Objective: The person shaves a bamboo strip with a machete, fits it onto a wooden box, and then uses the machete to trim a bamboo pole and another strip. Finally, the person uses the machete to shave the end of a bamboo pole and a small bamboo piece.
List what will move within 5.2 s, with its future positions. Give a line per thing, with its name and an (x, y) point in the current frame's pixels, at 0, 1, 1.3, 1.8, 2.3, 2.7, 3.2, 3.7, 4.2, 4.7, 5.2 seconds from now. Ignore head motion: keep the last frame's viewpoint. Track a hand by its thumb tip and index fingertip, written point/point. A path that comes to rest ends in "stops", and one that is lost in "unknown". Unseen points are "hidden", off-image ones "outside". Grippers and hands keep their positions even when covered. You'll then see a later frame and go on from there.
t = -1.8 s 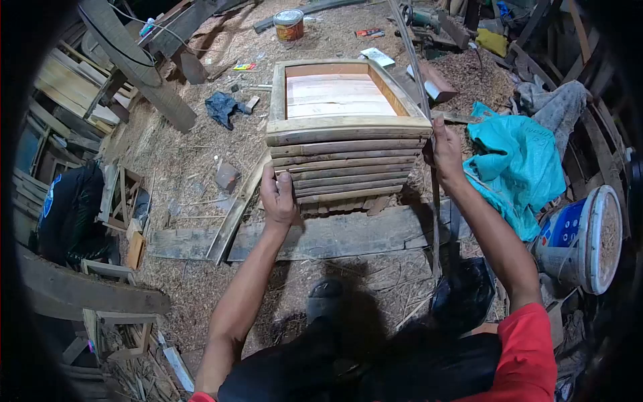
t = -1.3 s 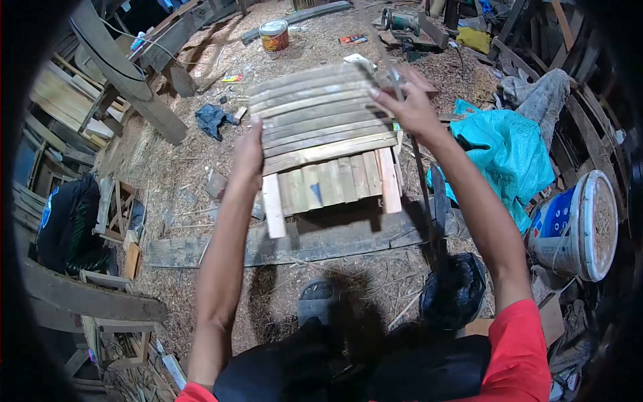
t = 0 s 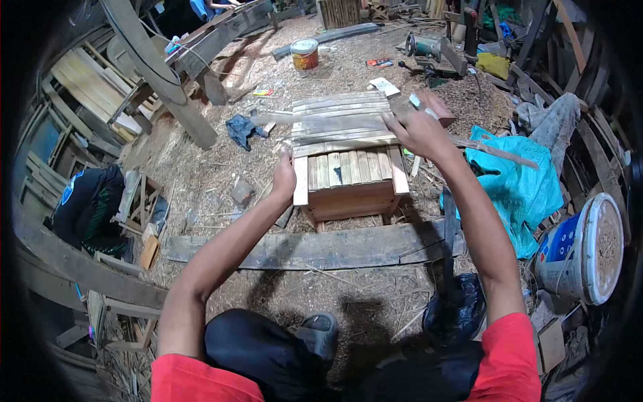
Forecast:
long thin bamboo strip: (417, 136) (398, 150) (396, 149) (407, 147) stops
right hand: (387, 118)/(402, 128) (413, 136)/(420, 144) (415, 137)/(420, 145) (413, 149)/(416, 138) (413, 148)/(415, 140) (410, 153)/(414, 136) (410, 153)/(416, 136) (410, 154)/(416, 139) (410, 149)/(415, 144) stops

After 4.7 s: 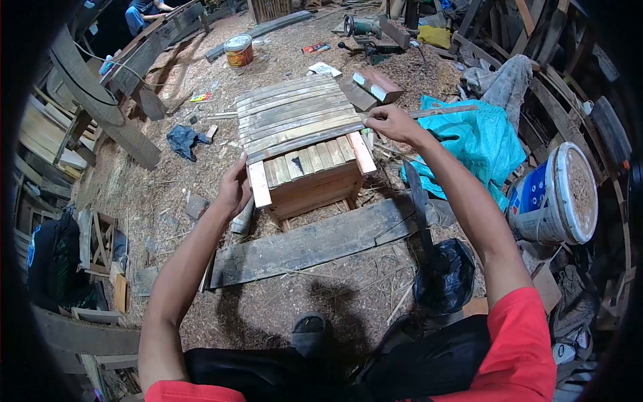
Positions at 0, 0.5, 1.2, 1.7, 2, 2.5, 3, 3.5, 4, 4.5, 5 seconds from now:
bamboo-slatted wooden box: (305, 146) (305, 146) (305, 146) (305, 146) (305, 146) (305, 146) (305, 146) (305, 146) (305, 146) (299, 149) (182, 138)
long thin bamboo strip: (363, 125) (364, 125) (363, 126) (364, 125) (365, 126) (363, 126) (362, 125) (365, 124) (372, 103) (361, 123) (270, 138)
left hand: (243, 153)/(263, 151) (243, 153)/(262, 152) (242, 153)/(261, 151) (243, 153)/(262, 153) (243, 153)/(263, 152) (242, 153)/(262, 150) (242, 153)/(260, 147) (242, 155)/(260, 152) (242, 147)/(264, 147) (249, 135)/(259, 150) (133, 176)/(143, 176)
right hand: (365, 123)/(368, 122) (367, 123)/(367, 123) (367, 123)/(367, 124) (370, 120)/(379, 122) (371, 120)/(381, 123) (366, 123)/(379, 122) (372, 122)/(379, 117) (382, 133)/(379, 118) (380, 112)/(381, 106) (339, 136)/(352, 129) (229, 135)/(240, 137)

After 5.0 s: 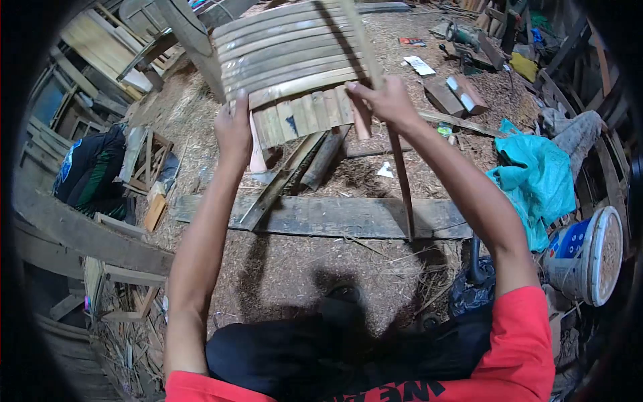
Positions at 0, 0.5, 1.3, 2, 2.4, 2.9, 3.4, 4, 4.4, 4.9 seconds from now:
bamboo-slatted wooden box: (291, 78) (221, 126) (226, 125) (228, 135) stops
long thin bamboo strip: (384, 106) (289, 127) (308, 138) (308, 162) (305, 169) (334, 205) stops
wide weathered bamboo slat: (462, 124) (462, 124) (462, 124) (462, 124) (462, 124) (462, 124) (419, 102) (403, 87) (413, 72) (450, 88)
short flat bamboo piece: (374, 152) (374, 152) (374, 152) (374, 152) (374, 152) (387, 144) (393, 146) stops
left hand: (244, 92)/(248, 97) (189, 153)/(191, 156) (224, 140)/(211, 128) (304, 153)/(304, 157) (310, 150)/(301, 149) (368, 148)/(360, 136) (398, 126)/(393, 116) (390, 107)/(384, 109) (392, 62)/(397, 61) (430, 33)/(443, 44)
right hand: (351, 89)/(357, 95) (262, 118)/(269, 120) (299, 127)/(303, 129) (318, 173)/(321, 170) (350, 216)/(353, 215) (388, 159)/(390, 158) (422, 116)/(422, 107) (409, 101)/(411, 97) (418, 82)/(415, 81) (456, 76)/(444, 78)

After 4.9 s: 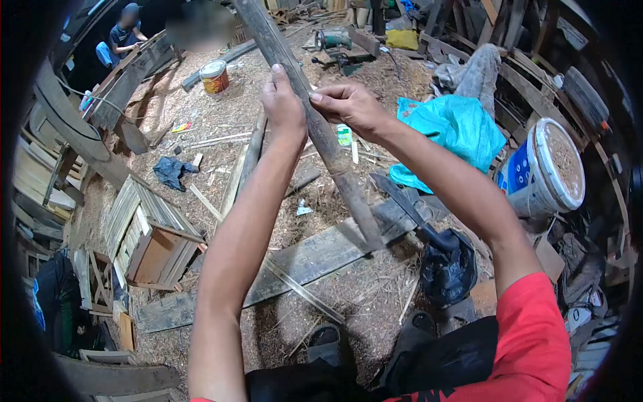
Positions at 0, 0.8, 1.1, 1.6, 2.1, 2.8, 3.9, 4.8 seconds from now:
wide weathered bamboo slat: (309, 113) (359, 156) (361, 115) outside outside outside outside outside
black-handled machete: (412, 213) (414, 194) (425, 55) hidden hidden hidden hidden hidden
left hand: (274, 63)/(293, 67) (352, 144)/(358, 159) (352, 107)/(360, 126) outside outside outside outside outside
right hand: (314, 94)/(304, 101) (412, 205)/(422, 205) (403, 78)/(409, 91) outside outside unknown

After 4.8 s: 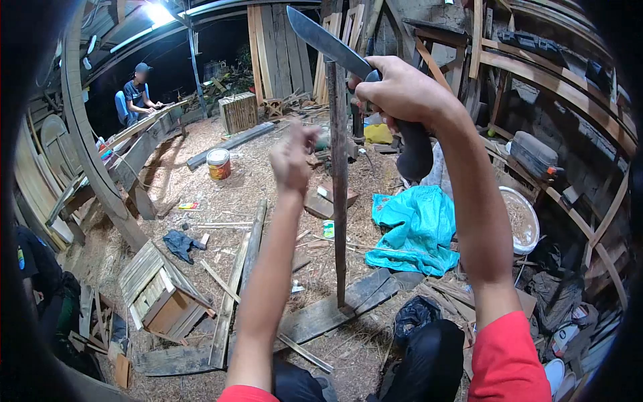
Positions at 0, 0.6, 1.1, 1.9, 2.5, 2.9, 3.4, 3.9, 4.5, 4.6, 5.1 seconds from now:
wide weathered bamboo slat: (340, 181) (336, 177) (332, 179) (330, 198) (335, 209) (326, 194) (303, 204) (310, 218) (317, 226) stops
black-handled machete: (360, 66) (363, 63) (358, 66) (351, 203) (358, 213) (358, 195) (332, 227) (339, 257) (340, 263) (341, 263) (333, 282)
left hand: (295, 119)/(315, 124) (294, 6)/(289, 30) (309, 15)/(309, 29) (299, 139)/(300, 152) (303, 151)/(298, 165) (287, 126)/(285, 121) (279, 173)/(275, 174) (281, 191)/(300, 194) (310, 173)/(315, 187) (310, 168)/(316, 187) (291, 159)/(306, 182)
right hand: (364, 93)/(359, 88) (371, 90)/(362, 83) (375, 112)/(367, 103) (363, 226)/(364, 219) (377, 239)/(371, 230) (376, 228)/(370, 215) (346, 248)/(345, 238) (350, 274)/(353, 271) (347, 282)/(352, 284) (347, 284)/(353, 287) (346, 300)/(350, 299)

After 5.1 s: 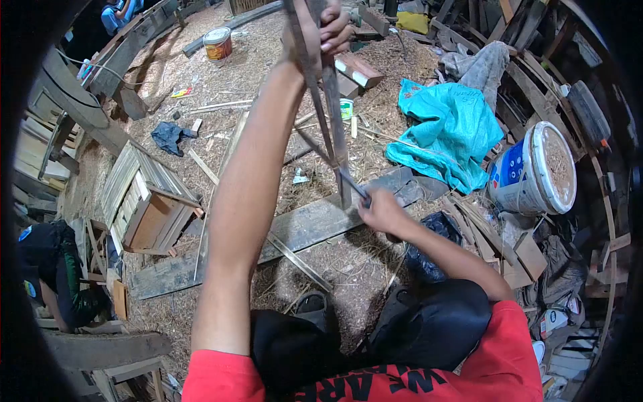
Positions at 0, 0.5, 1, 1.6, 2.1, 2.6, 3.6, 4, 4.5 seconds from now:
wide weathered bamboo slat: (332, 95) (317, 63) (316, 86) outside outside outside hidden hidden hidden
black-handled machete: (347, 179) (343, 185) (402, 193) (434, 14) hidden hidden hidden hidden hidden
left hand: outside/(325, 20) outside/(311, 14) (280, 0)/(289, 3) outside outside outside unknown
right hand: (362, 206)/(366, 205) (352, 216)/(355, 221) (420, 230)/(415, 226) (439, 50)/(429, 44) unknown

